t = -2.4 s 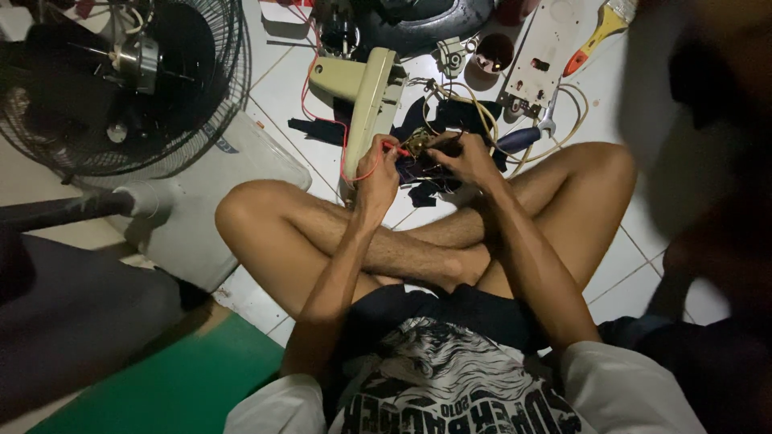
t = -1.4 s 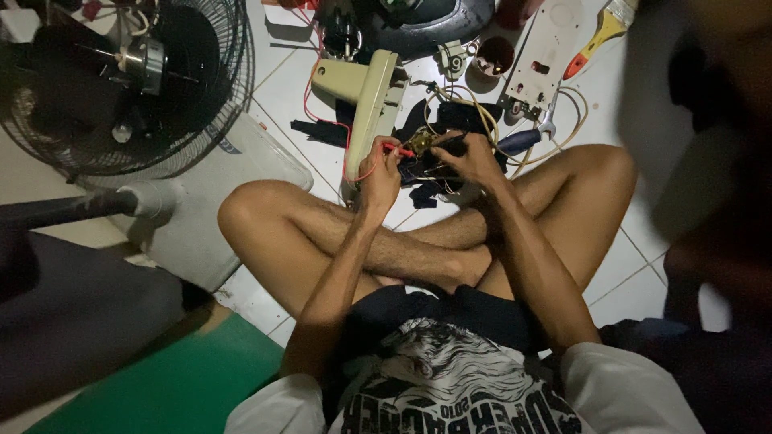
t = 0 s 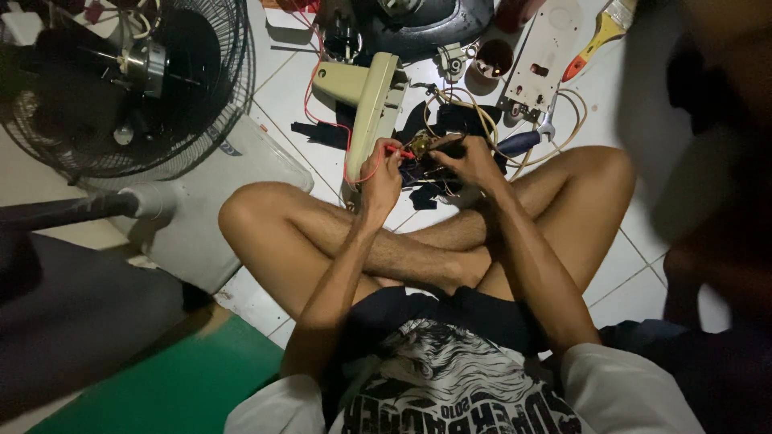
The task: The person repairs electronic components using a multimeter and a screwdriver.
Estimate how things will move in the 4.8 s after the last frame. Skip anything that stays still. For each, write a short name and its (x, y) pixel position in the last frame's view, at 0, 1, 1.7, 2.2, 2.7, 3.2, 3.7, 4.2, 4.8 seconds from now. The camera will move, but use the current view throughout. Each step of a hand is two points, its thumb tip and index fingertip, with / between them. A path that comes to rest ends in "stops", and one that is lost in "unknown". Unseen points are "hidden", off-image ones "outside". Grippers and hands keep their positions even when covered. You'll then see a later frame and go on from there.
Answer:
red multimeter probe: (401, 152) (404, 135) (398, 136) (399, 137) (398, 138) (399, 138) (401, 140) (399, 140) (414, 145)
black multimeter probe: (448, 146) (457, 132) (454, 132) (454, 129) (453, 130) (456, 130) (457, 131) (457, 132) (472, 130)
left hand: (397, 154)/(399, 147) (401, 138)/(405, 132) (396, 139)/(400, 131) (393, 139)/(396, 132) (390, 141)/(397, 133) (392, 143)/(399, 135) (392, 142)/(397, 136) (393, 142)/(397, 136) (410, 149)/(417, 142)
right hand: (431, 154)/(429, 146) (442, 134)/(442, 126) (438, 134)/(438, 125) (439, 132)/(437, 124) (440, 134)/(437, 125) (441, 135)/(439, 126) (444, 137)/(441, 127) (440, 136)/(438, 129) (456, 134)/(454, 129)

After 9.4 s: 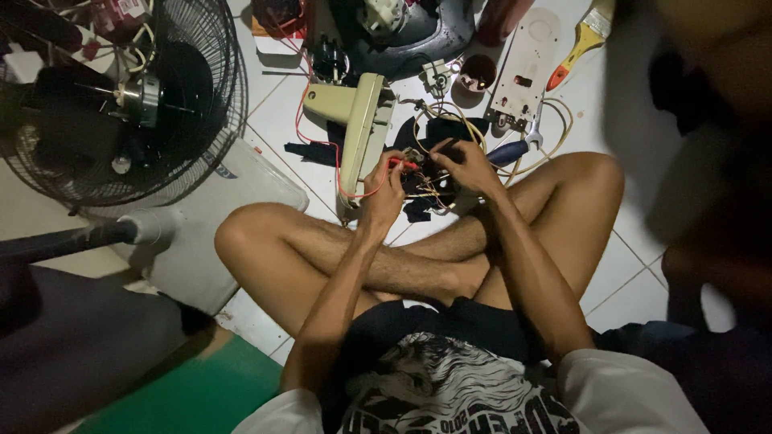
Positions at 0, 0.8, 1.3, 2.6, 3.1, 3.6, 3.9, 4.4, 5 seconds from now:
red multimeter probe: (404, 164) (405, 165) (403, 164) (403, 164) (379, 151) (380, 145) (387, 151) (397, 164) (381, 161)
left hand: (399, 163)/(404, 156) (399, 166)/(403, 157) (398, 164)/(402, 155) (398, 163)/(400, 156) (377, 148)/(371, 142) (377, 149)/(368, 142) (390, 153)/(379, 149) (411, 163)/(400, 162) (403, 158)/(400, 147)
right hand: (432, 156)/(430, 150) (431, 157)/(432, 154) (430, 156)/(431, 156) (430, 156)/(426, 150) (413, 168)/(420, 142) (431, 149)/(432, 133) (431, 154)/(423, 137) (433, 156)/(424, 144) (433, 150)/(428, 137)

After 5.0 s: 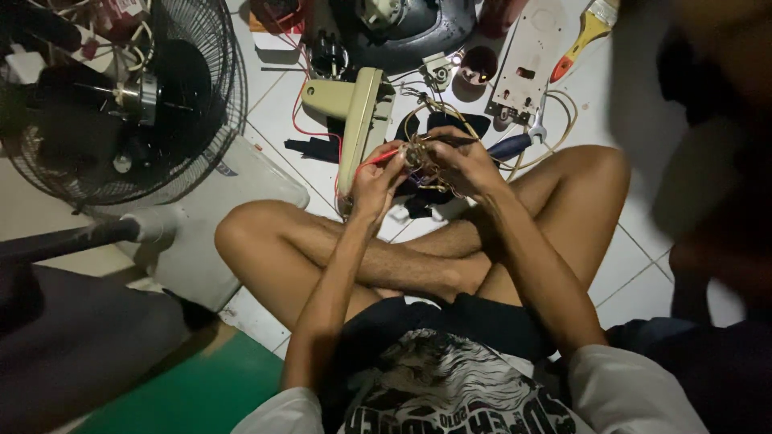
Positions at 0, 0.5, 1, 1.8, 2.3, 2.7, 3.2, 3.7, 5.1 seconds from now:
black multimeter probe: (451, 139) (510, 157) hidden hidden (466, 156) (457, 148) (456, 139) (437, 150) (440, 143)
fan timer and switch assembly with wires: (417, 158) (412, 151) (410, 149) (410, 151) (415, 154) (417, 157) (415, 154) (415, 152) (409, 141)
left hand: (403, 155)/(401, 143) (393, 150)/(398, 142) (397, 146)/(404, 140) (394, 151)/(399, 143) (399, 152)/(403, 143) (401, 158)/(404, 144) (394, 156)/(396, 143) (399, 154)/(406, 148) (387, 159)/(394, 152)
right hand: (432, 146)/(428, 133) (498, 200)/(484, 138) (464, 274)/(454, 189) (434, 200)/(421, 175) (450, 155)/(440, 154) (435, 147)/(444, 167) (438, 138)/(441, 145) (421, 156)/(420, 152) (423, 146)/(421, 145)

